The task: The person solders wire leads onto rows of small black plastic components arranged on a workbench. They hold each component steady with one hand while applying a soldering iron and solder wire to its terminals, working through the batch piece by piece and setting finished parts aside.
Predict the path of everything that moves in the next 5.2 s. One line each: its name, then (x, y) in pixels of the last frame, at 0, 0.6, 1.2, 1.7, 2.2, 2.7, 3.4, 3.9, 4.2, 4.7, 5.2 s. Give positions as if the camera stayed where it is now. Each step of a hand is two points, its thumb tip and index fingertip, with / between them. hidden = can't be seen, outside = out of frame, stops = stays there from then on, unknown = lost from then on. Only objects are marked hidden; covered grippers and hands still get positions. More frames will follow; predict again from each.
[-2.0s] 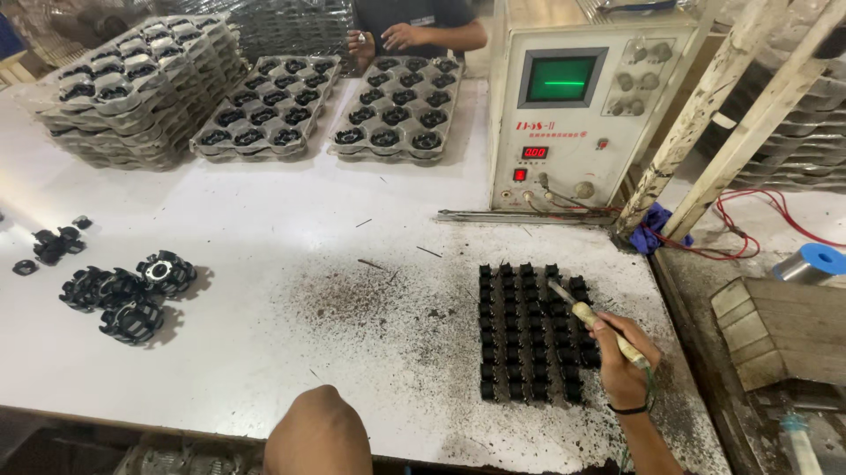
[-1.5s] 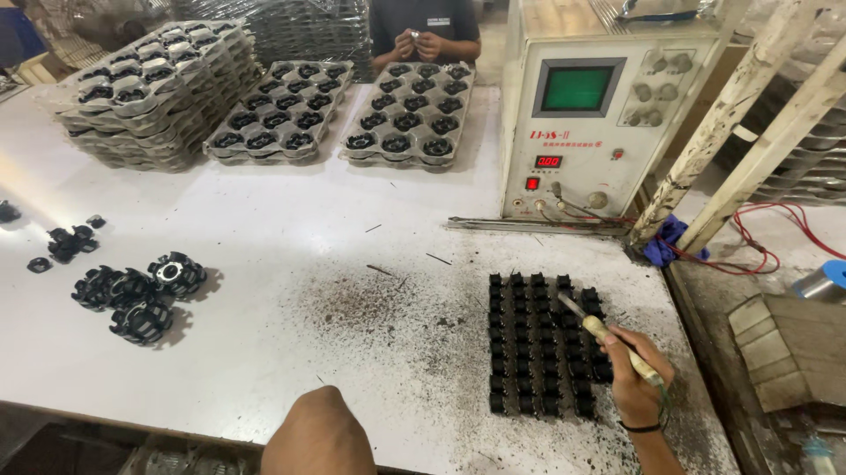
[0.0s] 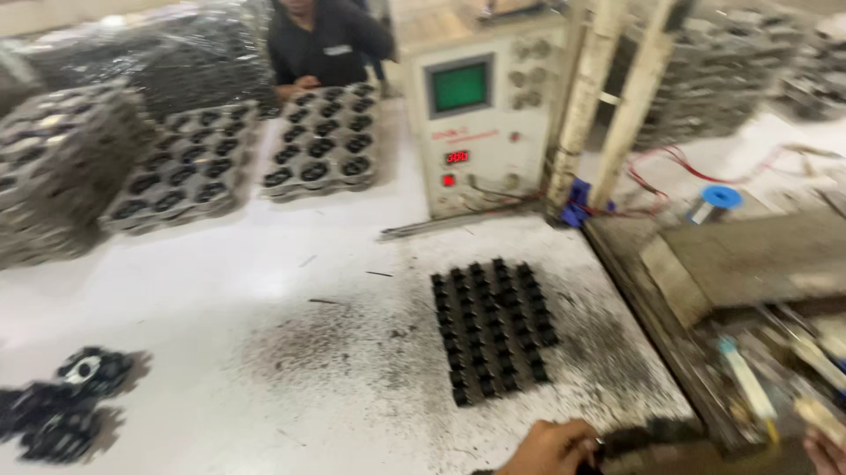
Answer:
white soldering iron with teal collar: (736, 364) (736, 364) (735, 364) (736, 368) (732, 367) (721, 421) (594, 375) (516, 263) (505, 282) (502, 287) (500, 291)
thin solder wire: hidden hidden hidden hidden hidden hidden hidden (386, 350) (393, 382) (398, 386) (406, 370)
left hand: (594, 441)/(596, 441) (589, 460)/(593, 457) (590, 455)/(596, 452) (594, 459)/(593, 455) (593, 460)/(594, 458) (592, 450)/(597, 451) (585, 382)/(595, 386) (414, 234)/(420, 229) (434, 284)/(438, 280) (436, 290)/(441, 287) (437, 288)/(439, 290)

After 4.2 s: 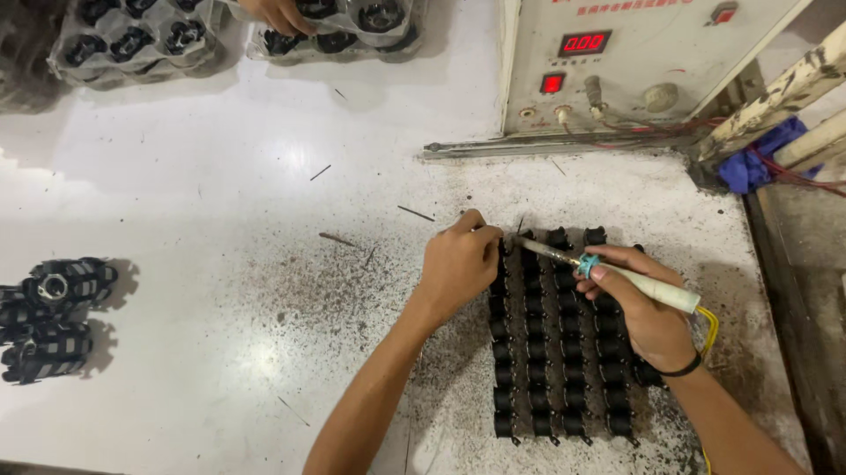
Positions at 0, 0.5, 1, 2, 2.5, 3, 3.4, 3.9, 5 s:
white soldering iron with teal collar: (605, 272) (601, 278) (592, 272) (598, 277) (601, 274) (606, 289) (600, 289) stops
thin solder wire: (418, 369) (423, 365) (435, 340) (436, 352) (434, 354) (425, 388) hidden hidden (438, 352)
left hand: (492, 241)/(499, 235) (492, 244)/(499, 239) (493, 239)/(495, 241) (493, 244)/(498, 241) (496, 239)/(498, 236) (492, 261)/(498, 256) (493, 259)/(499, 256) stops
right hand: (603, 272)/(592, 251) (589, 282)/(585, 257) (583, 275)/(580, 249) (586, 283)/(580, 258) (593, 281)/(587, 255) (598, 291)/(589, 270) (593, 290)/(584, 267) (591, 283)/(585, 259) (584, 291)/(578, 267)

